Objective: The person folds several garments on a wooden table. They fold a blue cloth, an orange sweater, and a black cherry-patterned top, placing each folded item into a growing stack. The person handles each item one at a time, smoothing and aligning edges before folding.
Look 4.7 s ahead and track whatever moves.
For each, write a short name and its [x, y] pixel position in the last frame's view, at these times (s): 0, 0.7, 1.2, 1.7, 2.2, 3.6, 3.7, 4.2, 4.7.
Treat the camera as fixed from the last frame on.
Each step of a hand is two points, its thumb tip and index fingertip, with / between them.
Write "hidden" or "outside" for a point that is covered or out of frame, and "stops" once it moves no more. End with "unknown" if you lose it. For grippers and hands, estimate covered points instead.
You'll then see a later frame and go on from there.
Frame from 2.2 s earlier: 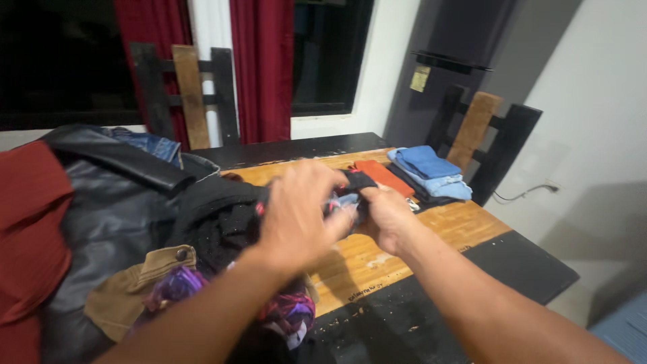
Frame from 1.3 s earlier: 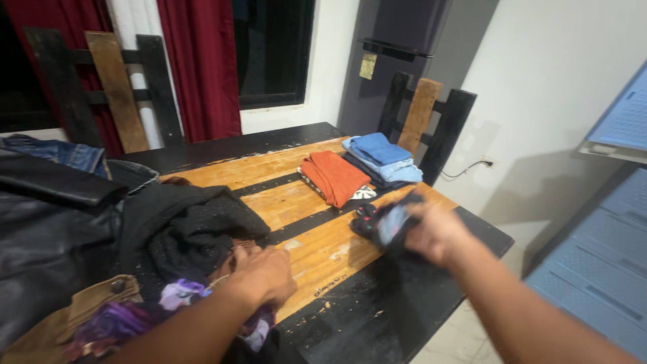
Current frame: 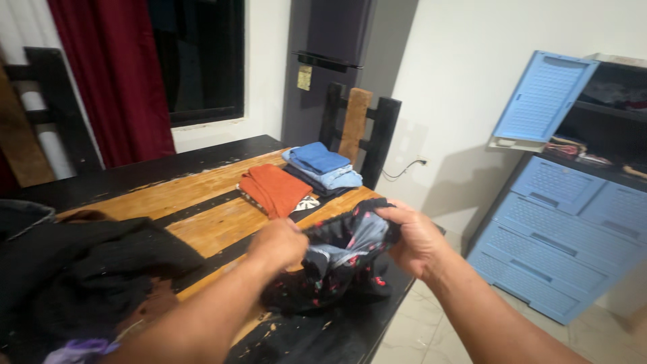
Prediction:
black cherry-patterned top: [334, 258] [375, 242] [389, 281] [386, 259] [396, 244] [330, 235] [328, 238] stops
left hand: [298, 240]/[300, 236] [329, 171]/[335, 172] [352, 253]/[349, 227] [375, 212]/[370, 199] [400, 215]/[381, 211] [301, 240]/[303, 245] [307, 259]/[302, 267] [298, 255]/[298, 261] [285, 204]/[290, 208]
right hand: [380, 208]/[370, 201] [467, 225]/[458, 226] [452, 217]/[443, 217] [422, 189]/[416, 186] [413, 171]/[404, 170] [391, 240]/[376, 226] [380, 267]/[372, 246] [365, 262]/[369, 234] [364, 214]/[363, 216]

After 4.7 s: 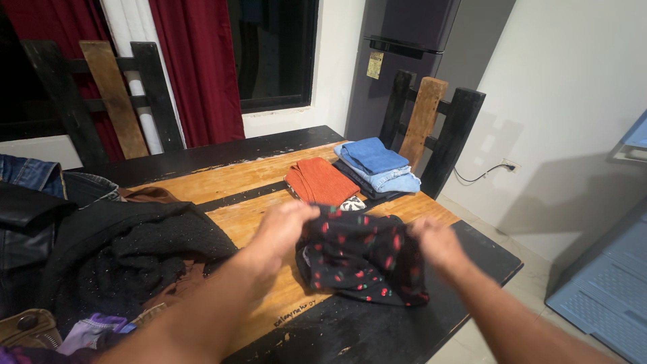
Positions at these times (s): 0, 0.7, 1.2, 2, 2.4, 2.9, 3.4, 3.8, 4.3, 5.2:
black cherry-patterned top: [360, 255] [383, 267] [406, 246] [434, 264] [435, 264] [424, 267] [400, 248] [467, 253] [544, 254] [354, 287]
left hand: [316, 210]/[322, 215] [389, 207]/[393, 197] [359, 239]/[351, 216] [376, 237]/[413, 224] [383, 262]/[396, 244] [361, 261]/[384, 257] [360, 206]/[351, 199] [468, 234]/[455, 232] [531, 260]/[517, 273] [299, 301]/[294, 311]
right hand: [413, 228]/[411, 230] [396, 204]/[394, 199] [490, 200]/[482, 202] [518, 205]/[504, 204] [516, 201]/[503, 200] [494, 211]/[487, 192] [485, 209]/[467, 215] [557, 202]/[542, 194] [567, 145]/[547, 142] [436, 271]/[443, 263]

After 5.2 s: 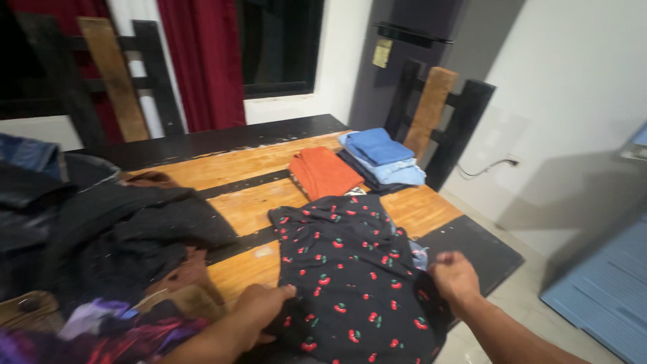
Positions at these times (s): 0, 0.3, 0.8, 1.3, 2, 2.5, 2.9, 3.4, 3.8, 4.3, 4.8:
black cherry-patterned top: [349, 278] [351, 280] [351, 280] [342, 276] [349, 271] [353, 278] [360, 285] [353, 288] [343, 277] [345, 271] [353, 282]
left hand: [293, 290]/[288, 300] [295, 285]/[286, 300] [284, 294]/[268, 301] [292, 260]/[277, 266] [293, 254]/[288, 260] [300, 242]/[301, 245] [304, 291]/[299, 300] [309, 282]/[299, 289] [307, 318]/[279, 317] [289, 270]/[263, 261] [305, 226]/[305, 218]
right hand: [430, 264]/[437, 257] [412, 291]/[427, 290] [429, 290]/[436, 289] [378, 237]/[392, 238] [409, 219]/[409, 223] [424, 250]/[427, 254] [450, 282]/[449, 282] [384, 264]/[388, 260] [302, 241]/[300, 230] [297, 241]/[289, 223] [324, 213]/[307, 211]

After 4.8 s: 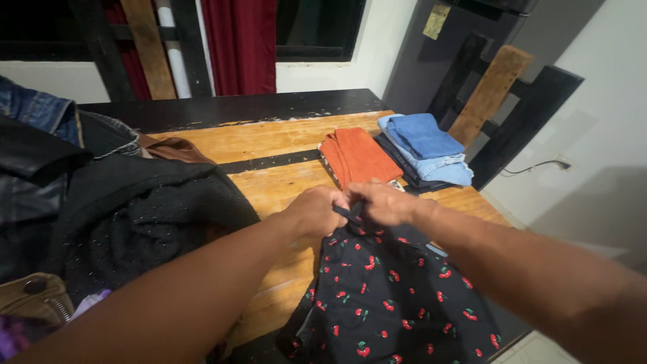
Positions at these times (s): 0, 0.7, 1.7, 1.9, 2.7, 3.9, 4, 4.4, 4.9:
black cherry-patterned top: [389, 293] [386, 267] [391, 269] [390, 267] [404, 254] [380, 245] [382, 245] [385, 243] [390, 245]
left hand: [343, 223]/[343, 213] [329, 188]/[329, 189] [337, 272]/[317, 262] [302, 267]/[285, 259] [447, 275]/[429, 291] [419, 273]/[417, 277] [418, 273]/[415, 275] [420, 271]/[417, 273] [437, 285]/[415, 267]
right hand: [366, 209]/[346, 204] [434, 179]/[444, 174] [465, 270]/[473, 274] [486, 268]/[488, 276] [434, 313]/[439, 307] [435, 203]/[424, 205] [434, 201]/[423, 204] [439, 226]/[432, 206] [472, 219]/[475, 225]

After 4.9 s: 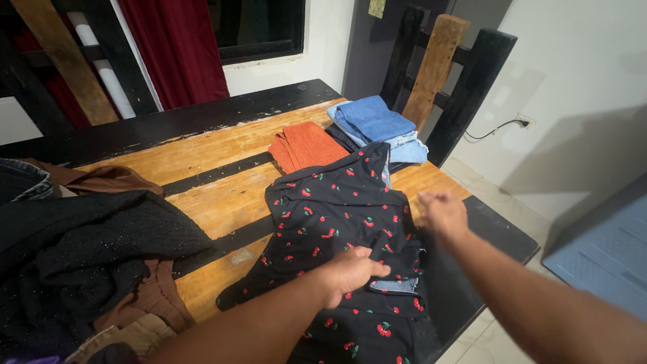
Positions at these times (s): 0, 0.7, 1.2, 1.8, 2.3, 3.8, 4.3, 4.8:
black cherry-patterned top: [339, 238] [343, 247] [346, 250] [342, 267] [344, 272] [340, 262] [342, 248] [348, 266]
left hand: [387, 270]/[369, 253] [395, 299]/[390, 256] [380, 306]/[383, 264] [278, 316]/[277, 291] [256, 293]/[239, 272] [289, 348]/[288, 309] [271, 272]/[290, 253] [287, 353]/[295, 298]
right hand: [420, 193]/[425, 198] [447, 237]/[456, 251] [455, 262]/[461, 261] [415, 288]/[432, 297] [402, 331]/[423, 338] [327, 340]/[327, 317] [357, 337]/[354, 307] [455, 300]/[435, 292]

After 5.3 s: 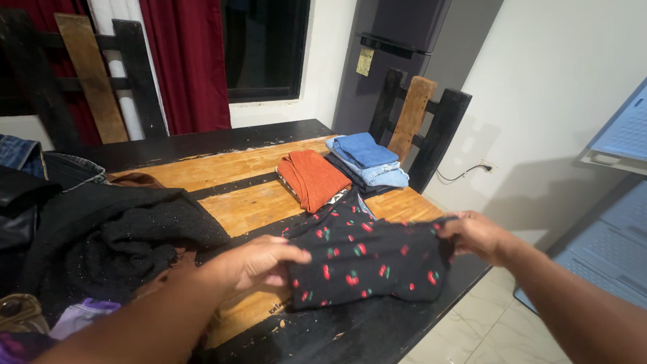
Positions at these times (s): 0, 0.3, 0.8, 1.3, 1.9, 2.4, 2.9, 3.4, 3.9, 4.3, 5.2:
black cherry-patterned top: [366, 258] [359, 246] [348, 240] [344, 244] [346, 242] [348, 238] [358, 269] [364, 270] [359, 269] [360, 273] [358, 267]
left hand: [311, 258]/[310, 253] [293, 234]/[295, 238] [277, 230]/[277, 238] [292, 235]/[263, 250] [315, 265]/[298, 290] [311, 260]/[302, 263] [325, 313]/[309, 311] [292, 252]/[274, 252] [294, 253]/[288, 258] [296, 260]/[281, 266] [330, 259]/[321, 246]
right hand: [440, 233]/[435, 232] [408, 197]/[407, 199] [368, 188]/[368, 195] [370, 193]/[371, 197] [426, 251]/[437, 259] [430, 242]/[425, 247] [455, 277]/[453, 275] [386, 213]/[392, 221] [365, 193]/[368, 202] [367, 202]/[366, 199] [396, 249]/[408, 254]

